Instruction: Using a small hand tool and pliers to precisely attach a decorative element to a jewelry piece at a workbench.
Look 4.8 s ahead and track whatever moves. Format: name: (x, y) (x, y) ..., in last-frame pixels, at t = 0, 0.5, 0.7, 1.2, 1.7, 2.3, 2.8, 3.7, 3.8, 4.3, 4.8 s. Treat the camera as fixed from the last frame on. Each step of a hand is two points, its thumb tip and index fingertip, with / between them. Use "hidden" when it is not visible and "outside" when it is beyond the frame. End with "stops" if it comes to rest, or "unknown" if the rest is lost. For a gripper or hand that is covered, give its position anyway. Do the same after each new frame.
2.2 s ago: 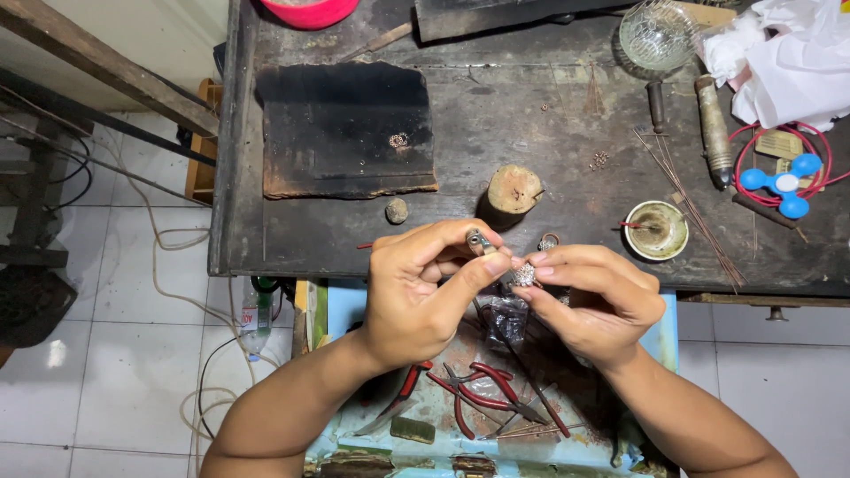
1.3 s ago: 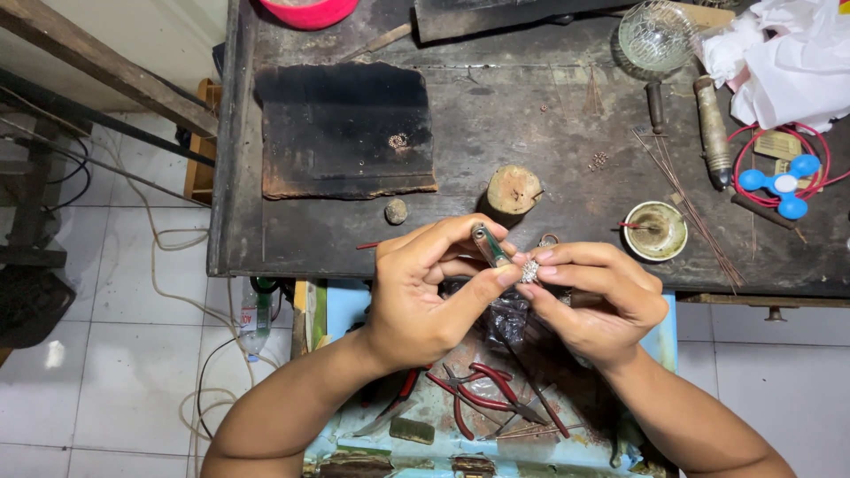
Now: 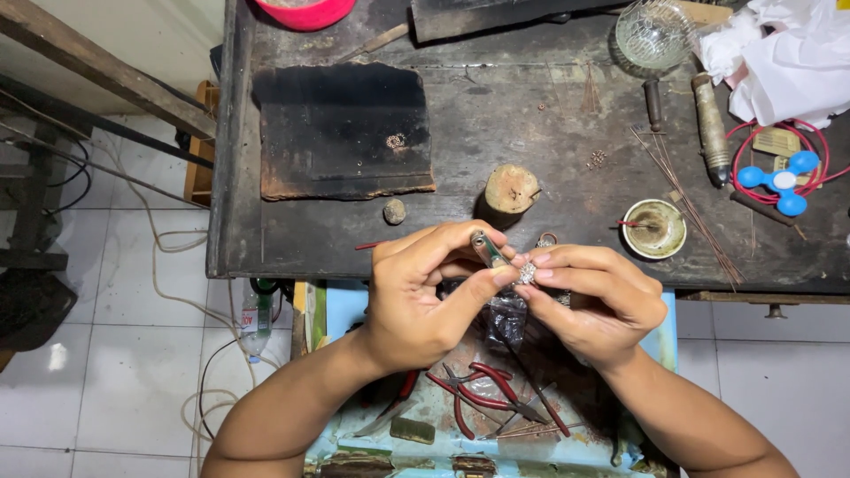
ring with silver flower head: (526, 274) (524, 274) (527, 273) (526, 274) (522, 275) (522, 273) (522, 273) (523, 281) (525, 281) (533, 296) (536, 303)
left hand: (508, 267)/(505, 244) (501, 261)/(496, 236) (505, 269)/(495, 237) (510, 273)/(500, 235) (510, 267)/(503, 238) (504, 264)/(497, 235) (510, 267)/(502, 235) (502, 262)/(497, 240) (500, 265)/(496, 237) (507, 300)/(499, 251) (501, 302)/(492, 244)
right hand: (519, 284)/(541, 274) (518, 286)/(543, 277) (525, 286)/(544, 277) (519, 290)/(541, 273) (516, 291)/(539, 274) (510, 290)/(540, 271) (510, 291)/(538, 274) (510, 299)/(540, 281) (511, 299)/(542, 281) (522, 308)/(550, 295) (523, 324)/(595, 283)

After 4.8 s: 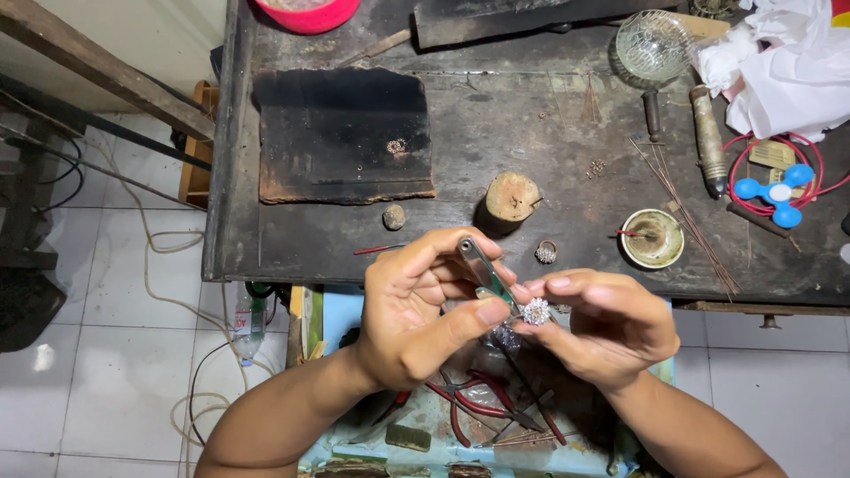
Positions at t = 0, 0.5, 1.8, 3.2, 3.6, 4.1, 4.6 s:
green and silver nail clipper: (487, 272) (485, 271) (493, 305) (518, 323) (515, 307) (512, 304) (507, 291)
ring with silver flower head: (537, 312) (537, 310) (552, 325) (561, 319) (555, 312) stops
left hand: (503, 311)/(494, 253) (501, 308)/(495, 252) (507, 350)/(505, 281) (510, 330)/(523, 302) (514, 322)/(519, 290) (516, 316)/(522, 291) (513, 304)/(512, 278)
right hand: (523, 333)/(596, 294) (529, 334)/(559, 299) (560, 345)/(568, 316) (551, 331)/(581, 327) (540, 323)/(575, 316) stops

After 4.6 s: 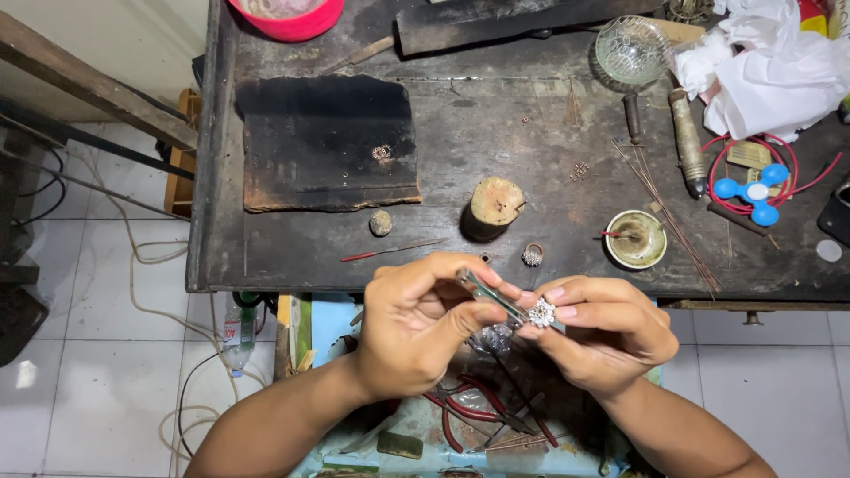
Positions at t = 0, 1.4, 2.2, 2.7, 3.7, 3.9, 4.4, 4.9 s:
green and silver nail clipper: (493, 296) (469, 316) (468, 303) (478, 280) (445, 264) (452, 280) (419, 239) (416, 213)
ring with silver flower head: (542, 313) (547, 314) (538, 311) (528, 288) (519, 240) (516, 242) (566, 199) (527, 231)
left hand: (499, 308)/(498, 283) (525, 324)/(518, 302) (517, 309)/(527, 296) (512, 291)/(518, 288) (488, 253)/(490, 244) (502, 271)/(497, 259) (461, 240)/(423, 193) (454, 218)/(416, 171)
right hand: (523, 328)/(562, 316) (546, 348)/(581, 301) (531, 350)/(559, 307) (519, 333)/(567, 284) (508, 264)/(526, 227) (508, 263)/(524, 228) (565, 207)/(574, 193) (536, 244)/(522, 205)

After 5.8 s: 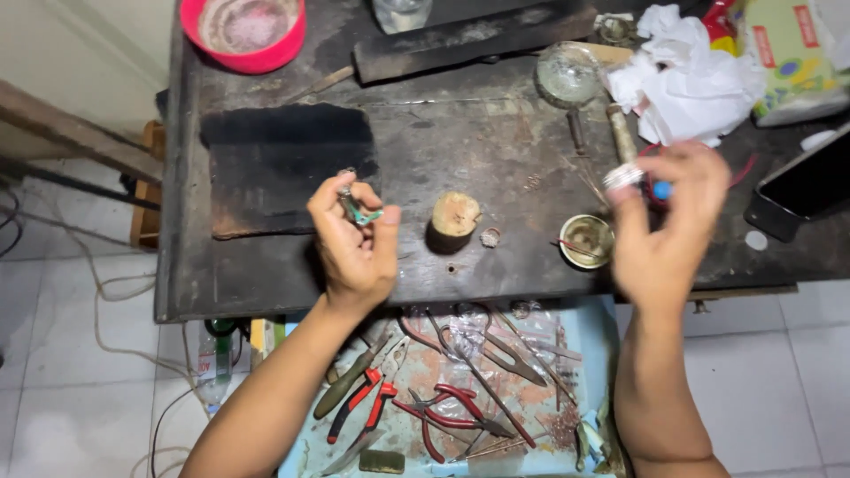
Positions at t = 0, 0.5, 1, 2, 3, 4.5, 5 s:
green and silver nail clipper: (355, 208) (366, 195) (393, 208) (440, 235) (417, 248) stops
ring with silver flower head: (622, 179) (799, 161) (481, 237) (490, 237) (456, 259) (454, 266) (450, 268)
left hand: (390, 213)/(350, 179) (402, 200)/(364, 164) (418, 229)/(390, 174) (454, 270)/(427, 216) (422, 258)/(409, 230) (421, 247)/(415, 235) (424, 256)/(412, 236)
right hand: (622, 187)/(640, 166) (778, 174)/(804, 166) (460, 247)/(470, 228) (485, 254)/(494, 226) (456, 269)/(461, 244) (456, 275)/(464, 247) (453, 278)/(461, 249)

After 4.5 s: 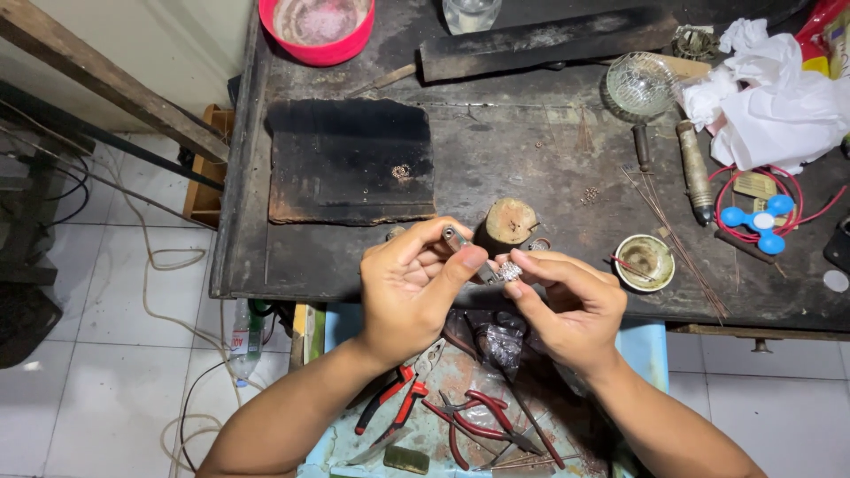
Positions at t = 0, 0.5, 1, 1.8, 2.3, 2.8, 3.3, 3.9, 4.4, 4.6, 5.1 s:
right hand: (508, 282)/(518, 255) (504, 284)/(516, 256) (502, 280)/(516, 261) (501, 285)/(515, 260) (503, 282)/(517, 265) (502, 283)/(517, 266) (498, 288)/(509, 271) (497, 289)/(514, 269) (499, 287)/(517, 269) (500, 286)/(517, 268) (495, 290)/(512, 273)

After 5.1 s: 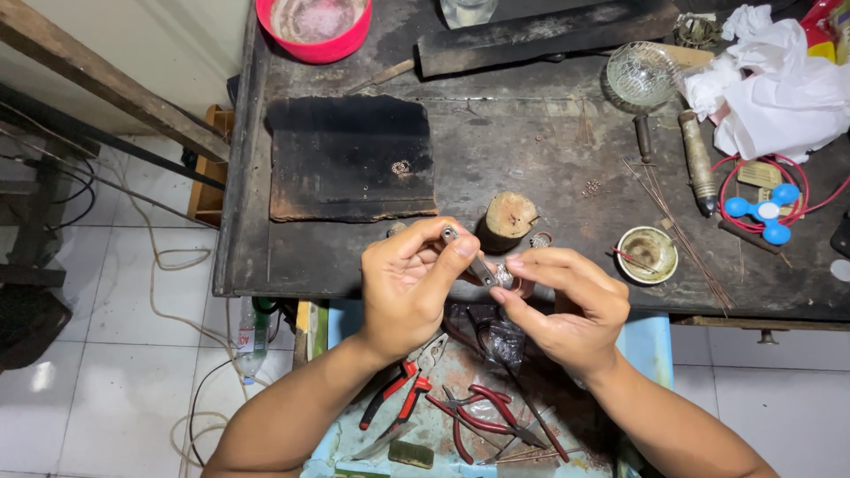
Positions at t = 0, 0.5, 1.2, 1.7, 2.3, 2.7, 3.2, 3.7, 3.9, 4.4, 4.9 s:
left hand: (471, 237)/(471, 236) (478, 245)/(472, 232) (483, 250)/(474, 232) (473, 241)/(472, 240) (479, 250)/(473, 235) (482, 254)/(474, 236) (479, 251)/(475, 237) (474, 242)/(473, 237) (479, 249)/(473, 235) stops

